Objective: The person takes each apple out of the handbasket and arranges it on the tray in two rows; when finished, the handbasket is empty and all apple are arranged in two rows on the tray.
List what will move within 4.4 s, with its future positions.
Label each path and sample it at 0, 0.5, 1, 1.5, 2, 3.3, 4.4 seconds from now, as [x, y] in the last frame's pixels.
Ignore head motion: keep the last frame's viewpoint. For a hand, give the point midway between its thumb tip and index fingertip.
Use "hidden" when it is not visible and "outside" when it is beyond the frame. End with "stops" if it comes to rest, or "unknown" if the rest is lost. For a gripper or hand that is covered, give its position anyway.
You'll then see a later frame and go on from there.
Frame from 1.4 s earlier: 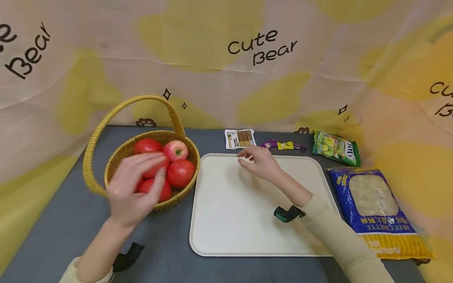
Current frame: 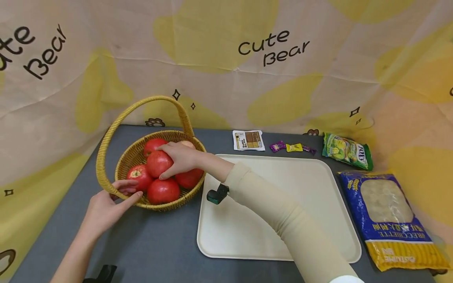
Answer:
red apple: [160, 164] [160, 163] [193, 145] [230, 158] [231, 161] [232, 166] [234, 166]
right hand: [154, 163] [155, 163] [189, 145] [225, 158] [226, 164] [228, 163] [184, 173]

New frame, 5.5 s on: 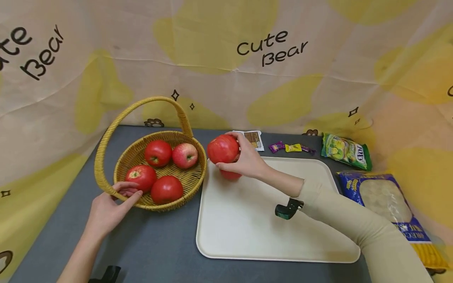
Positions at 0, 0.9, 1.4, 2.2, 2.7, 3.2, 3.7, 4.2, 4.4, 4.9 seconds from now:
red apple: [224, 150] [278, 168] [271, 167] stops
red apple: [167, 190] [167, 190] [167, 190] [167, 190] [167, 190] [167, 190] [165, 190] [171, 181] [180, 174] [232, 170]
right hand: [219, 149] [274, 169] [267, 166] [263, 163] [231, 155] [172, 177] [158, 190] [165, 180] [176, 170] [231, 164]

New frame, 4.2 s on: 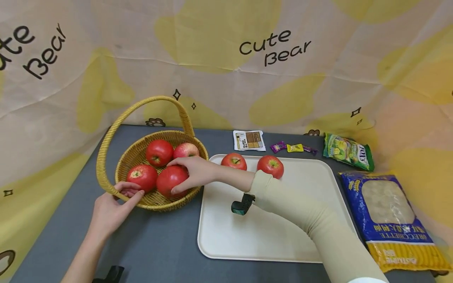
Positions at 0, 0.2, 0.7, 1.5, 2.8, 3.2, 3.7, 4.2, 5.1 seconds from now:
red apple: [173, 181] [182, 173] [234, 170] [299, 174] [309, 171] stops
right hand: [167, 179] [178, 170] [233, 164] [304, 168] [317, 161] [310, 151] [231, 153] [180, 155] [176, 158]

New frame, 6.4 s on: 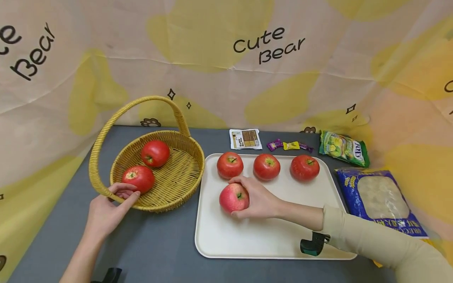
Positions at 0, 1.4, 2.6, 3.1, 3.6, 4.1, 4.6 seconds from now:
pink apple: [234, 199] [228, 205] stops
red apple: [155, 154] [155, 154] [153, 153] [154, 153] [168, 157] [228, 168] [266, 196]
right hand: [227, 199] [218, 199] [153, 149] [149, 149] [166, 153] [229, 162] [268, 189]

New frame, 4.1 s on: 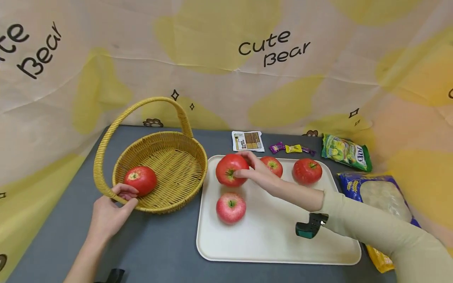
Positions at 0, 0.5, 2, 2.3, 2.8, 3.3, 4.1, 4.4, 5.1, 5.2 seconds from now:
red apple: [232, 171] [270, 199] [273, 205] stops
red apple: [141, 181] [141, 181] [141, 181] [141, 181] [141, 181] [141, 181] [138, 181] [147, 177] [217, 167] [231, 172]
right hand: [232, 164] [271, 191] [273, 196] [272, 187] [231, 167] [164, 166] [136, 181] [144, 177] [211, 167] [226, 170]

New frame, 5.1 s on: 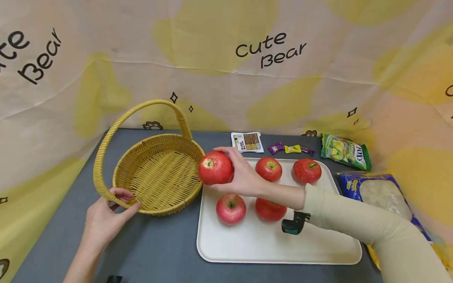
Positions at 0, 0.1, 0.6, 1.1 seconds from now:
red apple: [216, 168] [230, 172] [300, 187] [317, 206]
right hand: [210, 168] [225, 171] [296, 184] [309, 204]

